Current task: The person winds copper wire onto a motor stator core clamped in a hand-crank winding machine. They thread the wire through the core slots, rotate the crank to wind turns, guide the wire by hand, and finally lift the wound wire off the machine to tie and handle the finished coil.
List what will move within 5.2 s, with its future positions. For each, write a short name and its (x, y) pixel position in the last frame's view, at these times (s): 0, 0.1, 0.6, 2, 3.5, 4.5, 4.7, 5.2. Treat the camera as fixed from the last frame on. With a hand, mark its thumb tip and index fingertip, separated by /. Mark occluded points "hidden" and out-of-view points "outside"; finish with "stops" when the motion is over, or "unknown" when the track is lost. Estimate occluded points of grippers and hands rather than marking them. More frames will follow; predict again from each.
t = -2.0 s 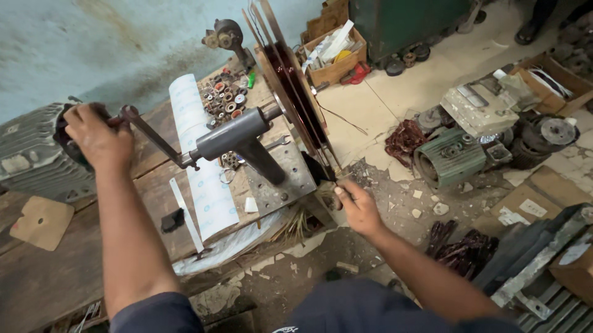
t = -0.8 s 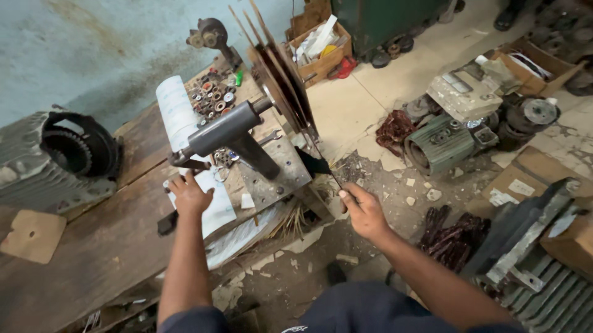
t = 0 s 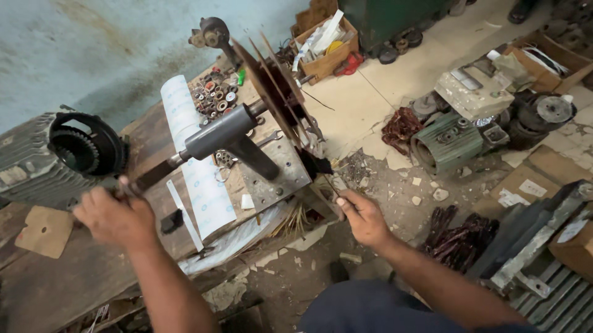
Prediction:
metal hand crank: (151, 177) (143, 168) (156, 134) (163, 184) (193, 170) (144, 138) (150, 134) (172, 139)
multi-plate wooden coil former: (280, 93) (274, 85) (284, 94) (290, 104) (282, 80) (280, 82) (283, 81) (291, 97)
copper wire strand: (332, 187) (331, 184) (334, 183) (336, 188) (336, 179) (322, 158) (325, 160) (326, 176)
left hand: (124, 184)/(117, 200) (112, 170)/(103, 182) (151, 119)/(108, 94) (139, 206)/(130, 217) (217, 196)/(195, 180) (101, 125)/(71, 98) (112, 120)/(68, 85) (181, 154)/(148, 119)
right hand: (341, 200)/(337, 201) (341, 198)/(337, 198) (342, 198)/(339, 198) (343, 202)/(341, 201) (346, 196)/(344, 199) (326, 164)/(322, 166) (330, 167)/(327, 168) (331, 189)/(328, 190)

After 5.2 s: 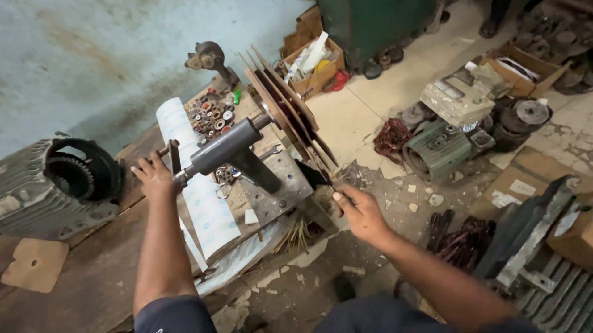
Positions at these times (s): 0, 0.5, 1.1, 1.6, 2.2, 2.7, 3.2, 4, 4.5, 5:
metal hand crank: (175, 158) (180, 168) (179, 167) (174, 177) (193, 195) (183, 209) (156, 197) (169, 158) (177, 182) (188, 206)
multi-plate wooden coil former: (289, 111) (281, 115) (281, 120) (278, 120) (275, 111) (280, 116) (276, 110) (286, 115) (278, 102) (278, 112)
copper wire strand: (331, 184) (330, 196) (341, 203) (330, 200) (331, 191) (335, 202) (331, 193) (334, 192) (338, 195) (340, 201)
left hand: (184, 173)/(150, 139) (201, 183)/(167, 154) (199, 183)/(182, 149) (205, 185)/(174, 159) (222, 226)/(199, 215) (182, 246)/(174, 241) (125, 226)/(119, 231) (181, 166)/(137, 135) (212, 189)/(175, 169) (197, 242)/(185, 241)
right hand: (337, 196)/(333, 197) (344, 209)/(337, 208) (357, 221)/(348, 223) (347, 213)/(340, 216) (338, 201)/(335, 205) (346, 215)/(341, 215) (340, 205)/(336, 206) (344, 206)/(341, 205) (347, 208)/(344, 208) (350, 217)/(345, 216)

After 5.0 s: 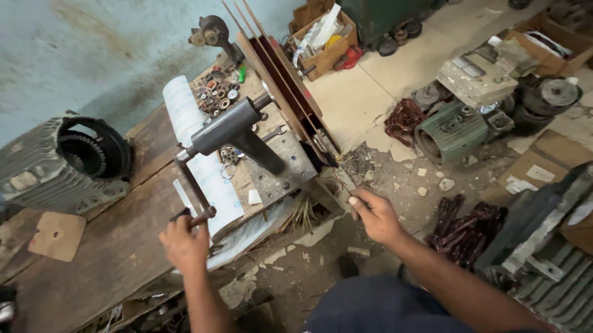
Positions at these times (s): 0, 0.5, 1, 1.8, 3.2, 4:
metal hand crank: (194, 185) (155, 165) (154, 136) (182, 142) (155, 136) (180, 163)
multi-plate wooden coil former: (284, 91) (278, 79) (284, 86) (293, 96) (285, 87) (286, 85)
left hand: (203, 220)/(191, 219) (119, 180)/(111, 187) (116, 115)/(76, 99) (202, 158)/(162, 129) (123, 117)/(82, 98) (211, 169)/(179, 147)

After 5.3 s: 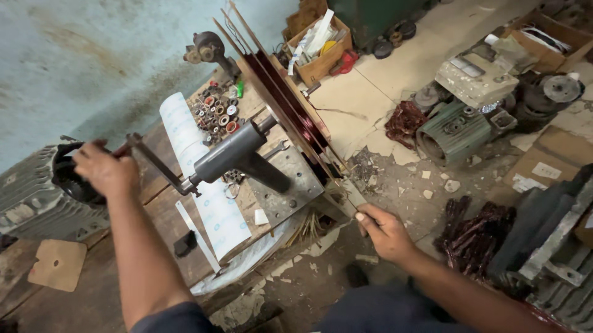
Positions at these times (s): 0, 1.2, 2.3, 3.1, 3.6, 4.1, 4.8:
metal hand crank: (157, 164) (198, 208) (182, 169) (194, 208) (152, 187) (167, 158) (205, 197)
multi-plate wooden coil former: (285, 105) (284, 105) (295, 117) (285, 106) (275, 97) (288, 106) (287, 98)
copper wire strand: (349, 200) (359, 210) (354, 203) (359, 212) (352, 204) (350, 199) (354, 199)
left hand: (127, 142)/(97, 130) (210, 243)/(199, 242) (213, 184)/(161, 149) (207, 245)/(193, 241) (109, 199)/(106, 198) (164, 154)/(127, 126) (231, 224)/(208, 221)
right hand: (360, 216)/(356, 217) (371, 226)/(366, 223) (365, 220)/(361, 221) (369, 227)/(365, 226) (365, 219)/(361, 219) (361, 215)/(357, 213) (368, 222)/(365, 219)

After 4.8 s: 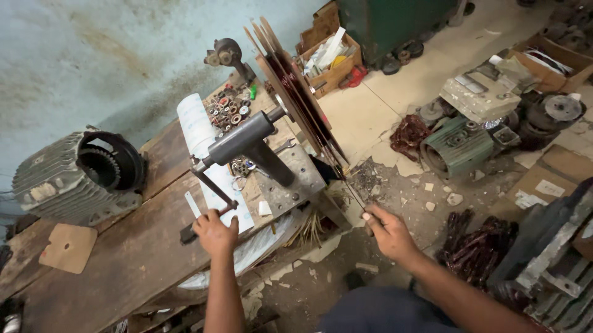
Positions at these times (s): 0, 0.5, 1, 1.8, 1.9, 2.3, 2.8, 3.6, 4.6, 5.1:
metal hand crank: (214, 187) (176, 177) (180, 147) (197, 153) (198, 153) (194, 151) (191, 151) (201, 174) (167, 152) (195, 154)
copper wire strand: (355, 194) (353, 198) (352, 193) (357, 195) (358, 198) (364, 212) (366, 216) (349, 193) (350, 187) (354, 190)
left hand: (236, 215)/(215, 210) (143, 193)/(138, 193) (168, 130)/(138, 108) (218, 158)/(181, 134) (215, 158)/(179, 134) (200, 158)/(171, 129) (183, 146)/(169, 128) (233, 183)/(199, 169) (131, 139)/(121, 140) (204, 161)/(172, 130)
right hand: (367, 217)/(364, 214) (364, 215)/(362, 216) (362, 210)/(357, 210) (369, 216)/(365, 219) (372, 221)/(367, 224) (389, 250)/(380, 246) (390, 248)/(383, 242) (362, 209)/(357, 213) (357, 202)/(353, 203) (363, 209)/(360, 213)

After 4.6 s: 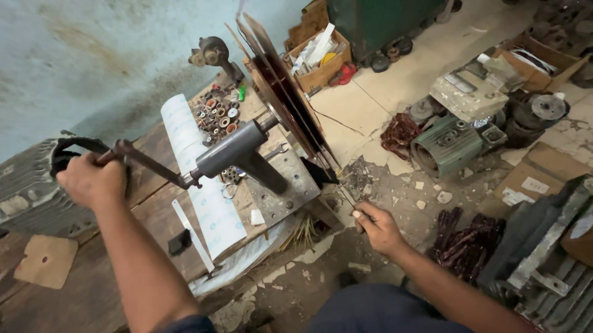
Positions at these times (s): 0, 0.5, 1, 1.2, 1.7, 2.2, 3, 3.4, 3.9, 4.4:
metal hand crank: (151, 164) (183, 163) (201, 189) (201, 201) (153, 173) (175, 158) (202, 201) (166, 192) (155, 160) (178, 159)
multi-plate wooden coil former: (286, 102) (296, 114) (287, 97) (289, 102) (286, 92) (296, 107) (289, 99) (290, 100) (288, 100) (298, 111)
copper wire strand: (347, 196) (351, 199) (354, 204) (356, 207) (350, 198) (355, 204) (359, 208) (353, 207) stops
left hand: (110, 152)/(99, 152) (192, 170)/(156, 138) (227, 210)/(204, 201) (219, 232)/(204, 231) (113, 164)/(97, 177) (178, 158)/(133, 125) (216, 235)/(199, 234) (142, 216)/(132, 225) (115, 142)/(82, 132) (180, 163)/(147, 139)
right hand: (354, 211)/(350, 212) (361, 219)/(357, 222) (365, 222)/(361, 225) (367, 227)/(364, 229) (364, 222)/(363, 226) (367, 226)/(363, 224) (372, 229)/(369, 230) (368, 231)/(361, 233) (366, 224)/(361, 227) (364, 223)/(359, 223)

